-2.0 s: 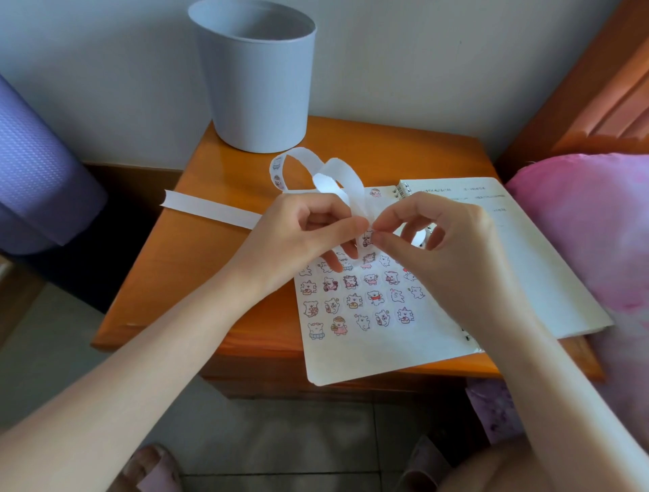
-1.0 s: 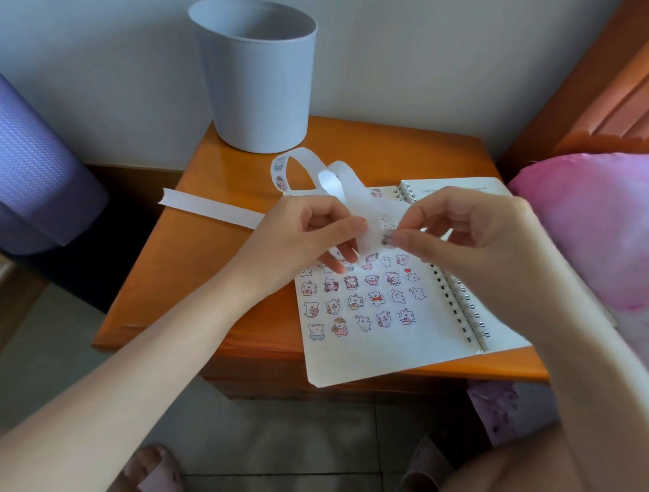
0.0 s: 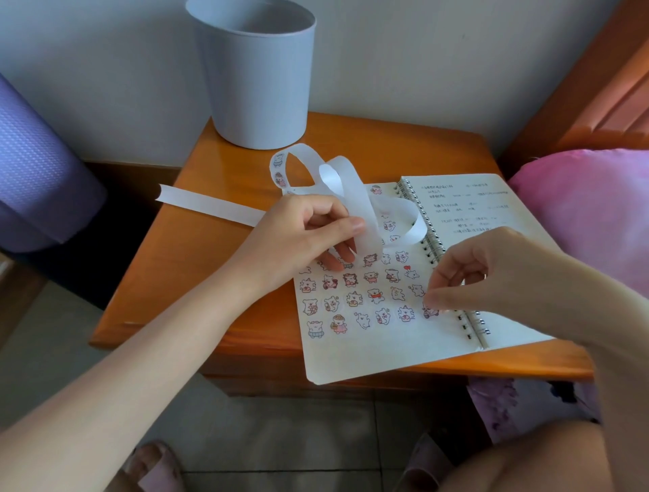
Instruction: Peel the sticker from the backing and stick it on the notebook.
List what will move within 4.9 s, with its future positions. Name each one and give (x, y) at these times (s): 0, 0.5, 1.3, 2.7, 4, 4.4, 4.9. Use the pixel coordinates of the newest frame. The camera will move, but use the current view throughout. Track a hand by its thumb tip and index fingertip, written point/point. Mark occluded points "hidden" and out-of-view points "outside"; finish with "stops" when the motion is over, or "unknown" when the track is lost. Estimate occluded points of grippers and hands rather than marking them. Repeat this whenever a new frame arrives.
long white sticker backing strip: (360, 208) (360, 208) (359, 208) (358, 201) (354, 192) (360, 196) (361, 196)
left hand: (362, 221)/(362, 236) (362, 221)/(362, 236) (362, 222)/(360, 239) (357, 203)/(360, 218) (366, 217)/(365, 230) stops
right hand: (416, 299)/(426, 303) (413, 299)/(421, 304) (416, 307)/(441, 280) (367, 231)/(375, 220) (374, 225)/(370, 218) (374, 224)/(374, 215) (365, 231)/(371, 225)

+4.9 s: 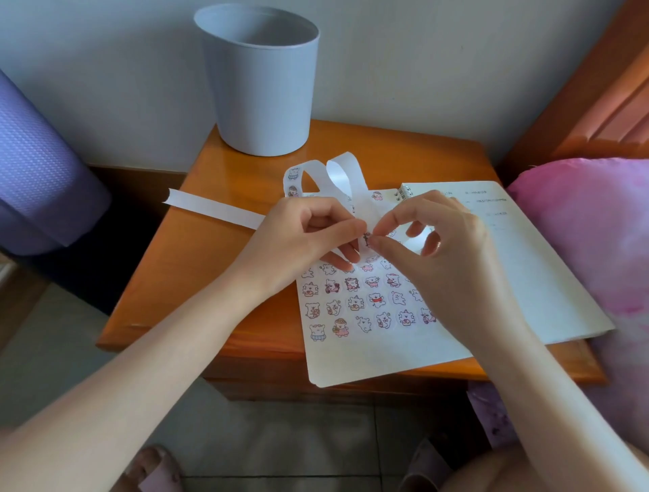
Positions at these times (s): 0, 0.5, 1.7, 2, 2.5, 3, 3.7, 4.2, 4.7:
squarish dark-edged cartoon sticker: (367, 240) (352, 262) (322, 361) stops
right hand: (367, 237)/(372, 231) (350, 264)/(360, 262) (311, 348)/(319, 349) (311, 350)/(326, 337) (309, 344)/(337, 325) (393, 232)/(403, 233) (374, 243)/(374, 232) (374, 244)/(374, 238) (374, 244)/(377, 240)

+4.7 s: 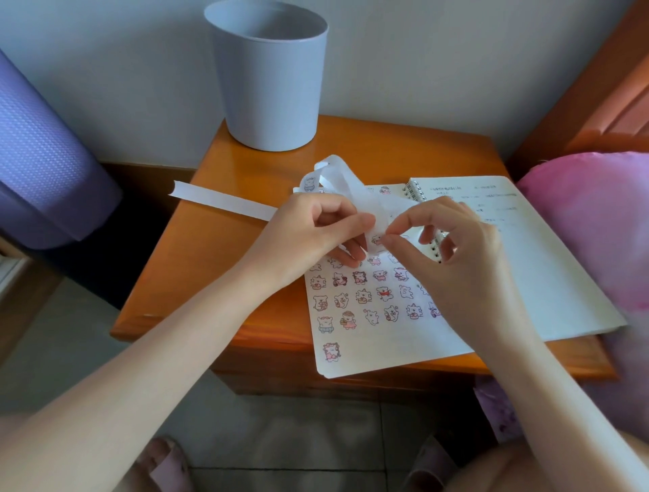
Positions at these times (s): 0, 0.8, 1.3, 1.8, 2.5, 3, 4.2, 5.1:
long white sticker backing strip: (366, 204) (367, 208) (367, 208) (367, 208) (369, 207) (378, 214) stops
pink cartoon animal sticker: (377, 240) (354, 348) stops
red-outlined cartoon cat sticker: hidden hidden hidden hidden hidden (378, 245) (381, 245) (379, 338)
left hand: (373, 220)/(371, 236) (370, 219)/(370, 231) (369, 219)/(369, 232) (369, 220)/(368, 232) (370, 214)/(372, 231) (368, 197)/(370, 228) (381, 229)/(382, 236) (373, 226)/(372, 239)
right hand: (382, 237)/(386, 233) (346, 335)/(353, 338) (346, 338)/(355, 340) (344, 338)/(358, 327) (394, 244)/(398, 239) (385, 240)/(387, 232) (386, 239)/(388, 233) (375, 331)/(376, 328)

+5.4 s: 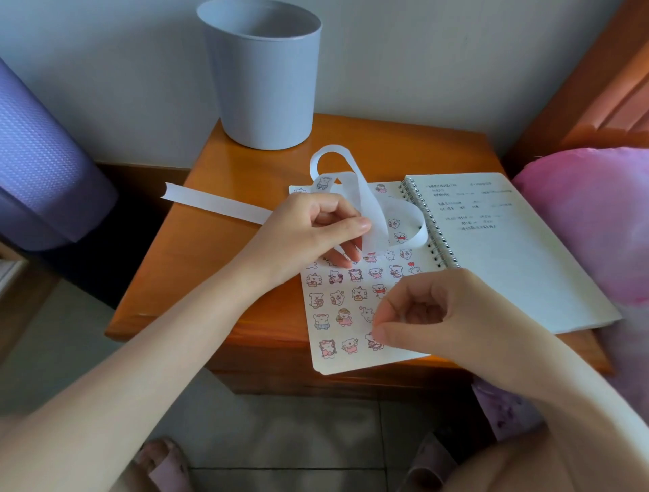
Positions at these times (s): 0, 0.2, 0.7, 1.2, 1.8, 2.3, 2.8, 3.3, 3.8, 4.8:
cartoon sticker with red heart: hidden hidden hidden hidden (373, 249) (380, 239) (382, 239) (382, 242) (386, 252) (399, 338)
left hand: (368, 224)/(367, 237) (368, 224)/(367, 236) (368, 223)/(367, 234) (369, 224)/(367, 236) (367, 215)/(369, 227) (366, 202)/(375, 228) (378, 227)/(384, 233) (376, 231)/(379, 239) (374, 226)/(374, 240) (374, 231)/(374, 245)
right hand: (365, 332)/(369, 332) (367, 334)/(370, 334) (369, 334)/(375, 336) (372, 320)/(375, 310) (399, 248)/(403, 245) (387, 232)/(398, 215) (388, 234)/(386, 222) (387, 238)/(385, 232) (388, 253)/(390, 248) (392, 326)/(397, 331)

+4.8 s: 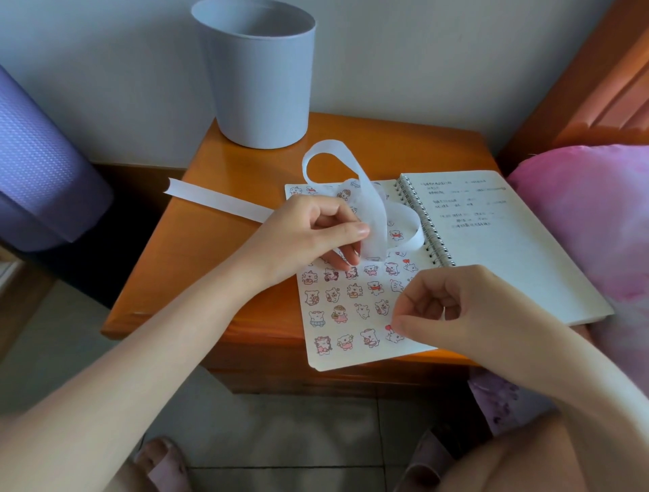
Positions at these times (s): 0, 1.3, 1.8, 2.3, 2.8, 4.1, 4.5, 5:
white cartoon animal sticker: hidden (374, 254) (374, 246) (378, 242) (378, 245) (422, 323) (419, 328) (417, 330)
left hand: (369, 228)/(369, 243) (367, 219)/(370, 236) (363, 209)/(368, 222) (374, 226)/(378, 237) (377, 233)/(380, 241) (371, 230)/(368, 247) stops
right hand: (387, 322)/(392, 327) (390, 275)/(392, 273) (378, 238)/(388, 224) (385, 235)/(383, 223) (382, 239)/(382, 230) (414, 312)/(425, 316) (409, 316)/(419, 320) (409, 318)/(419, 322)

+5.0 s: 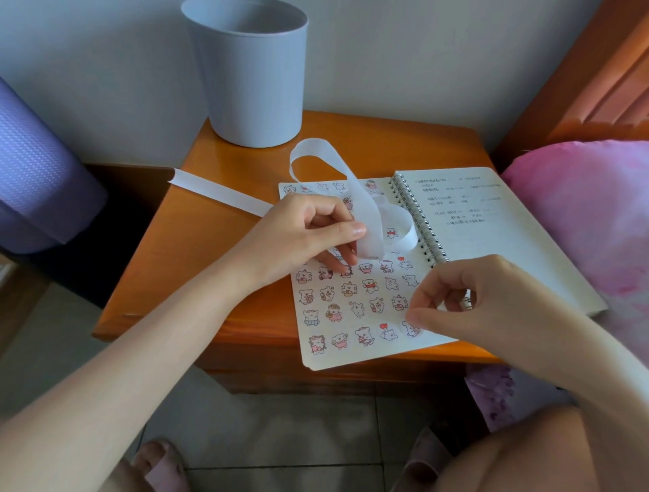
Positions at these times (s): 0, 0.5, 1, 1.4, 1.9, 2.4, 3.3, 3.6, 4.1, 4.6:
small round cartoon animal sticker: hidden hidden hidden (372, 245) (373, 242) (375, 239) (373, 243) (374, 248) (435, 298) (435, 324)
left hand: (365, 228)/(361, 244) (363, 230)/(363, 244) (364, 221)/(365, 237) (360, 210)/(366, 220) (360, 202)/(368, 223) (371, 226)/(376, 234) (370, 230)/(375, 237) (370, 230)/(370, 239) (366, 227)/(365, 242) (364, 229)/(365, 243)
right hand: (404, 316)/(414, 320) (402, 314)/(416, 298) (405, 266)/(414, 263) (386, 236)/(393, 222) (379, 232)/(388, 216) (383, 231)/(378, 220) (377, 239)/(380, 231) (376, 241)/(382, 238) (426, 290)/(436, 289) (422, 314)/(435, 313)

